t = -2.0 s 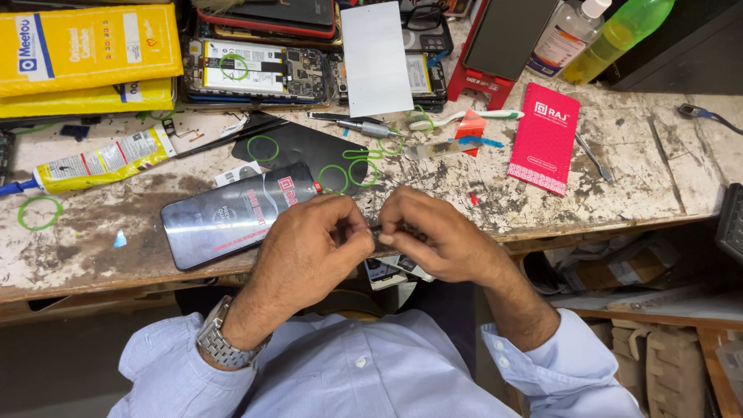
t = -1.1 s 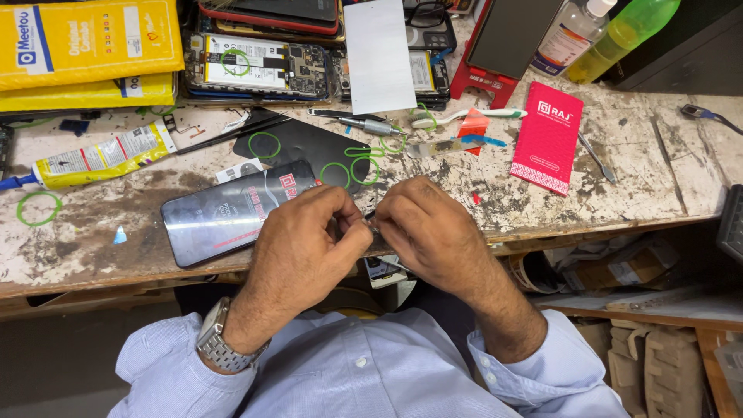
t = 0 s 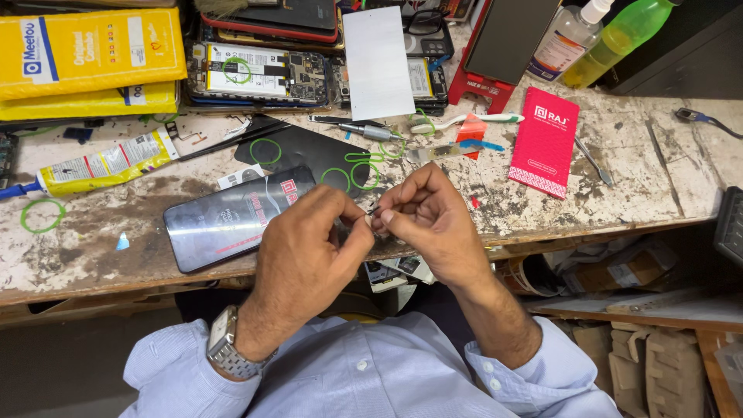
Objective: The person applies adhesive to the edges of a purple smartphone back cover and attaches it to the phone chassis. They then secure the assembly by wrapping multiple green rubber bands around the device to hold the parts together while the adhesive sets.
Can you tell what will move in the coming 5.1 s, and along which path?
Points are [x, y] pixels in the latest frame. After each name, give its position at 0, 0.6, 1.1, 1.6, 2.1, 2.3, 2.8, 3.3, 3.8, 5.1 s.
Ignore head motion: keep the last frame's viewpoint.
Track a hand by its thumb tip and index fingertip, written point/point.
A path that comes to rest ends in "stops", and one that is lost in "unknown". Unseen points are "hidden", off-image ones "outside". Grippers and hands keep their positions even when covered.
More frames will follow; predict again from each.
purple smartphone: [241, 218] [241, 218] [241, 218] [241, 218] [241, 218] [241, 218] [241, 218] [241, 218] [241, 218] [267, 199]
small thin black strip: [371, 211] [378, 216] [378, 220] [372, 218] [366, 217] [370, 213] [366, 211] [355, 210] hidden hidden
left hand: [365, 223]/[351, 224] [375, 229]/[362, 227] [373, 235]/[362, 231] [365, 238]/[356, 237] [360, 227]/[356, 233] [362, 228]/[356, 234] [352, 229]/[351, 231] [341, 226]/[334, 226] [159, 117]/[151, 114] [262, 219]/[237, 166]
right hand: [387, 212]/[404, 197] [389, 216]/[408, 196] [385, 220]/[408, 203] [397, 215]/[412, 203] [404, 203]/[398, 201] [390, 203]/[382, 194] [388, 202]/[388, 189] [373, 204]/[365, 197] [387, 186]/[385, 174] [411, 202]/[418, 188]

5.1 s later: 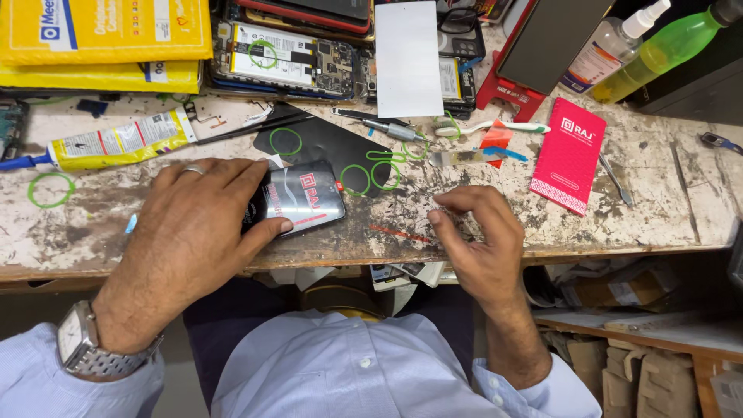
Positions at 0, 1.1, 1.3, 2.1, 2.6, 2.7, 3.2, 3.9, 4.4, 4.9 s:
purple smartphone: [284, 201] [280, 228] [326, 259] [329, 233] [270, 219] [266, 219] [226, 243] [112, 277] [109, 288] outside
purple phone back cover: hidden [288, 230] [332, 264] [342, 235] [347, 189] [343, 188] [288, 199] [156, 209] [177, 229] outside
yellow glue tube with blue nozzle: [116, 142] [116, 142] [116, 142] [116, 142] [116, 142] [116, 142] [116, 142] [116, 142] [116, 142] [90, 154]
left hand: [281, 223]/[257, 166] [273, 227]/[314, 198] [304, 263]/[355, 232] [333, 241]/[342, 195] [234, 217]/[296, 200] [233, 215]/[294, 199] [192, 240]/[237, 215] [32, 303]/[92, 237] [31, 305]/[105, 249] outside
right hand: [434, 215]/[443, 201] [410, 233]/[415, 207] [363, 257]/[382, 161] [349, 299]/[349, 197] [391, 212]/[402, 165] [386, 210]/[394, 168] [328, 202]/[334, 157] [253, 164]/[241, 137] [333, 296]/[328, 277] [175, 160]/[136, 133]

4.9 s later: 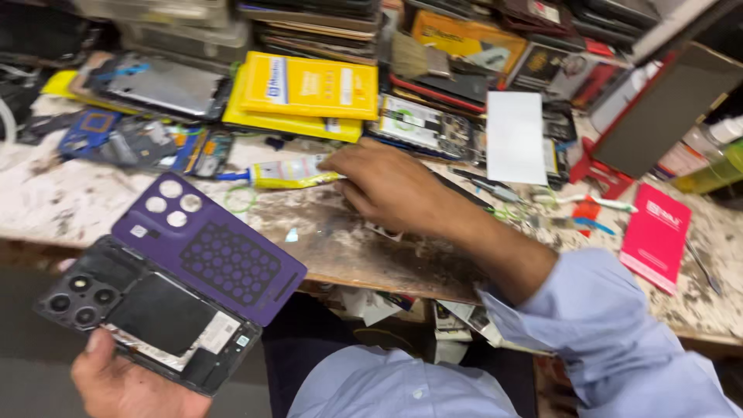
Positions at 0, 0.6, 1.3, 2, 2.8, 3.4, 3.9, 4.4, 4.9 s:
purple smartphone: [151, 316] [196, 294] [361, 272] [400, 282] [401, 290] [393, 286] [409, 290] stops
purple phone back cover: [211, 250] [250, 232] [429, 240] [473, 260] [477, 265] [460, 255] stops
yellow glue tube with blue nozzle: [293, 173] [271, 165] [487, 236] [526, 227] [525, 236] [598, 218] [538, 242] [517, 236] [511, 237]
left hand: [99, 321]/[123, 255] [151, 301]/[195, 255] [340, 270]/[382, 249] [382, 278]/[421, 259] [389, 284]/[426, 270] [369, 273]/[415, 261] [375, 276]/[428, 260] [379, 283]/[429, 269] [375, 281]/[429, 269]
right hand: [344, 187]/[323, 164] [297, 160]/[304, 151] [482, 241]/[480, 236] [533, 217]/[494, 229] [493, 239]/[473, 229] [605, 199]/[561, 210] [509, 220]/[509, 238] [496, 215]/[502, 229] [492, 216]/[498, 226]

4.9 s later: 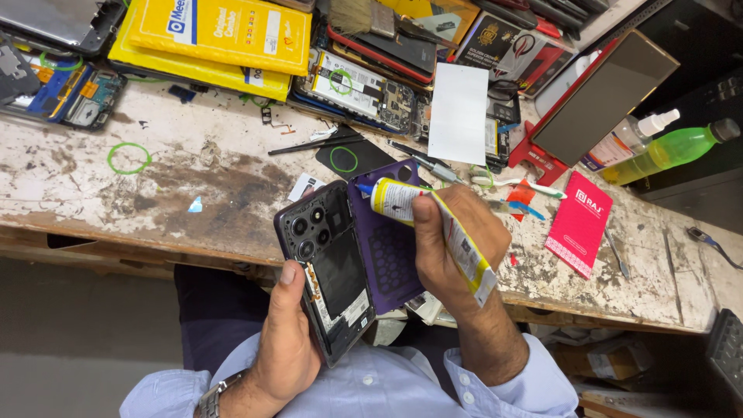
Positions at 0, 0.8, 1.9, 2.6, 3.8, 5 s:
purple smartphone: [326, 272] [320, 265] [296, 247] [278, 232] [276, 227] [310, 262]
purple phone back cover: [389, 238] [381, 230] [357, 210] [340, 191] [346, 186] [377, 227]
yellow glue tube with blue nozzle: [432, 218] [418, 245] [412, 266] [416, 281] [462, 266] [470, 232]
left hand: [287, 261]/[353, 248] [279, 248]/[345, 229] [243, 225]/[289, 171] [213, 206]/[260, 152] [213, 207]/[274, 161] [259, 252]/[309, 202]
right hand: [417, 194]/[424, 205] [406, 228]/[415, 226] [404, 252]/[410, 253] [408, 268]/[416, 271] [452, 251]/[463, 256] [464, 219]/[473, 227]

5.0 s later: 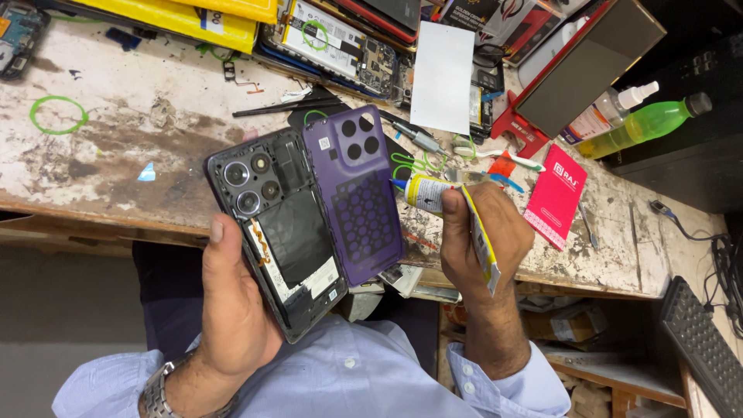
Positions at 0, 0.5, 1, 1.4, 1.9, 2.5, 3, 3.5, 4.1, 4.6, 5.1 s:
purple smartphone: [277, 232] [292, 246] [301, 253] [303, 254] [301, 253] [269, 247] [272, 269] [333, 237] [318, 249] [323, 251] [331, 260]
purple phone back cover: [354, 195] [367, 215] [372, 220] [371, 223] [370, 223] [357, 222] [319, 272] [334, 237] [318, 249] [323, 251] [331, 260]
yellow glue tube with blue nozzle: [453, 203] [458, 181] [459, 166] [433, 171] [432, 171] [522, 203] [475, 260] [480, 273] [464, 269] [461, 270] [450, 259]
left hand: [216, 219]/[277, 165] [240, 233]/[317, 207] [251, 238]/[330, 219] [257, 237]/[330, 220] [253, 235]/[332, 222] [178, 204]/[299, 203] [159, 233]/[281, 184] [226, 202]/[366, 186] [214, 219]/[346, 187] [220, 221]/[358, 201] [243, 233]/[372, 222]
right hand: [448, 189]/[456, 197] [450, 167]/[459, 179] [449, 149]/[458, 163] [424, 156]/[436, 164] [423, 153]/[434, 167] [508, 186]/[491, 175] [449, 245]/[440, 242] [458, 252]/[449, 243] [439, 252]/[438, 245] [436, 252]/[432, 246] [426, 249]/[414, 239]

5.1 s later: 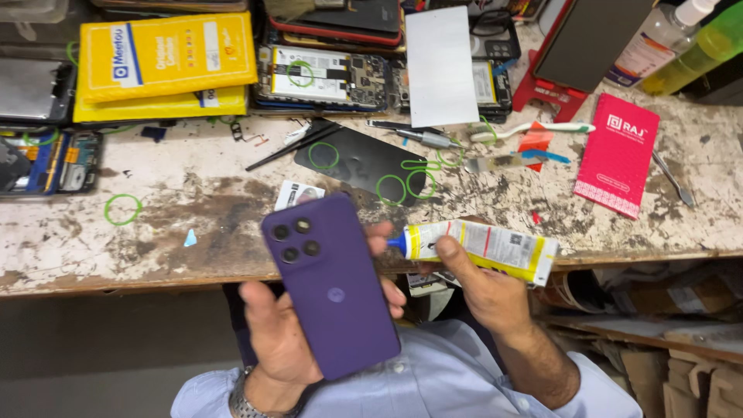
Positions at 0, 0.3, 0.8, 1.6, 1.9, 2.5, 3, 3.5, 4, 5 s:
purple smartphone: [331, 286] [317, 290] [238, 290] [321, 278] [331, 282] [309, 261] [284, 254] [274, 250] [262, 251] [211, 257]
purple phone back cover: [331, 286] [317, 290] [238, 290] [323, 278] [334, 282] [309, 261] [284, 254] [274, 250] [262, 251] hidden
yellow glue tube with blue nozzle: [478, 247] [452, 249] outside [206, 13] stops
left hand: [240, 284]/[372, 237] [242, 296]/[361, 236] [226, 280]/[255, 237] [337, 263]/[355, 251] [350, 266]/[365, 262] [313, 256]/[336, 230] [293, 257]/[315, 217] [282, 257]/[306, 216] [269, 256]/[288, 213] [144, 299]/[230, 192]
right hand: [447, 244]/[437, 234] [416, 240]/[407, 230] outside [297, 235]/[283, 191] [292, 228]/[285, 213] [332, 261]/[339, 198] [354, 279]/[377, 219] [363, 268]/[360, 254] [354, 271]/[343, 243] [362, 312]/[368, 272]

